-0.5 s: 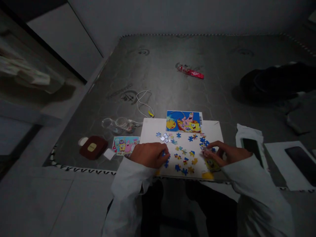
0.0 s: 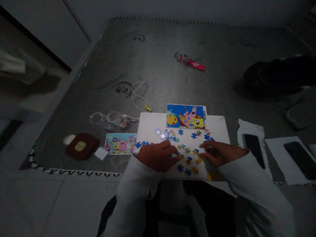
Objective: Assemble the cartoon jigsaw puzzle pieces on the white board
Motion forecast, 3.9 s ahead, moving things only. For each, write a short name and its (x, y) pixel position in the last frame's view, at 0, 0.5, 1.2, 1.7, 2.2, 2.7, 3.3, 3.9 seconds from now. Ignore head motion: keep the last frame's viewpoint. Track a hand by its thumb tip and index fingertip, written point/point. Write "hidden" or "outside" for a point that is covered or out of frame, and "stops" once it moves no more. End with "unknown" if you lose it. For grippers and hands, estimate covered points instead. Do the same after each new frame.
left hand: (178, 158)/(174, 152) (180, 159)/(178, 153) (180, 156)/(178, 152) (181, 157)/(176, 153) (181, 160)/(175, 155) (181, 161)/(174, 155) (180, 156)/(174, 152) (179, 153)/(179, 148)
right hand: (203, 152)/(202, 147) (199, 154)/(198, 149) (200, 155)/(201, 152) (200, 153)/(200, 150) (199, 152)/(200, 149) (192, 153)/(196, 149) (189, 152)/(191, 149) (190, 151)/(190, 148)

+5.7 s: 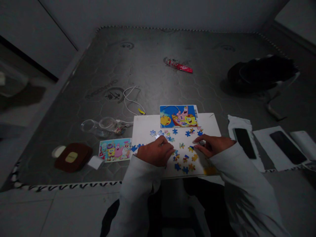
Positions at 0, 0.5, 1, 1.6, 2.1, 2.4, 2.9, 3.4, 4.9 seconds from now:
left hand: (173, 151)/(170, 147) (170, 149)/(169, 146) (173, 154)/(170, 147) (183, 152)/(182, 146) (180, 148)/(179, 145) (176, 146)/(176, 143) (174, 154)/(172, 147) (172, 153)/(172, 146) (178, 159)/(176, 151)
right hand: (196, 145)/(196, 142) (202, 151)/(203, 150) (203, 155)/(205, 154) (194, 148)/(195, 145) (192, 148)/(193, 145) (193, 149)/(193, 144) (194, 150)/(194, 144) (193, 150)/(194, 146) (186, 158)/(190, 150)

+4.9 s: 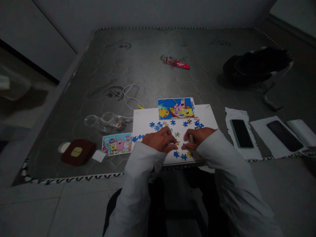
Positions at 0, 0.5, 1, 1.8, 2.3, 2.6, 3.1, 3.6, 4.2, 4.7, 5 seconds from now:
yellow-orange jigsaw piece: (189, 155) (189, 155) (189, 155) (189, 154) (190, 149) (189, 148) (189, 149) (190, 149) (189, 148) (188, 147) (184, 146)
right hand: (184, 146)/(188, 140) (184, 146)/(185, 141) (185, 145)/(184, 141) (192, 156)/(191, 148) (193, 153)/(192, 146) (192, 151)/(193, 149) unknown

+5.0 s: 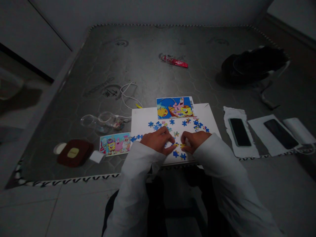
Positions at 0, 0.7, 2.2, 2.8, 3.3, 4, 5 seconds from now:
left hand: (175, 147)/(172, 142) (174, 147)/(172, 142) (171, 142)/(171, 138) (176, 140)/(173, 137) (177, 140)/(174, 134) (175, 148)/(173, 144) (174, 147)/(172, 144)
right hand: (184, 148)/(184, 142) (180, 146)/(178, 142) (184, 142)/(184, 139) (177, 140)/(178, 138) (181, 136)/(181, 136) (182, 141)/(184, 143) (180, 143)/(184, 143)

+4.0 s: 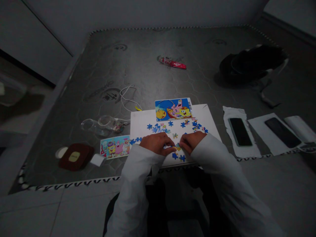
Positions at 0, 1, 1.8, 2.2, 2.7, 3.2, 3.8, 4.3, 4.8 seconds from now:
left hand: (175, 150)/(172, 146) (174, 149)/(172, 145) (174, 149)/(171, 145) (174, 149)/(171, 145) (174, 148)/(170, 144) (171, 146)/(169, 144) (169, 142)/(170, 141) stops
right hand: (181, 142)/(183, 144) (179, 144)/(183, 144) (181, 148)/(180, 143) (187, 136)/(189, 136) (185, 142)/(188, 140) (179, 155)/(179, 149) (182, 152)/(179, 146) stops

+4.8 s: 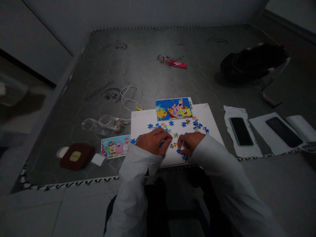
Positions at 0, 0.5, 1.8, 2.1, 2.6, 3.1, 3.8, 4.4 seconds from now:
blue jigsaw piece: (179, 151) (180, 149) (170, 146) (171, 147) (170, 146) (170, 146) (170, 148) (171, 149)
left hand: (170, 140)/(170, 139) (171, 139)/(171, 138) (171, 150)/(170, 142) (173, 151)/(170, 144) (171, 149)/(172, 142) (170, 149)/(173, 141) (171, 151)/(170, 145) (175, 142)/(168, 142)
right hand: (183, 153)/(180, 147) (182, 150)/(184, 148) (177, 146)/(178, 142) (178, 146)/(179, 142) (179, 146)/(178, 143) (180, 146)/(178, 142) (182, 147)/(181, 144) (188, 162)/(189, 154)

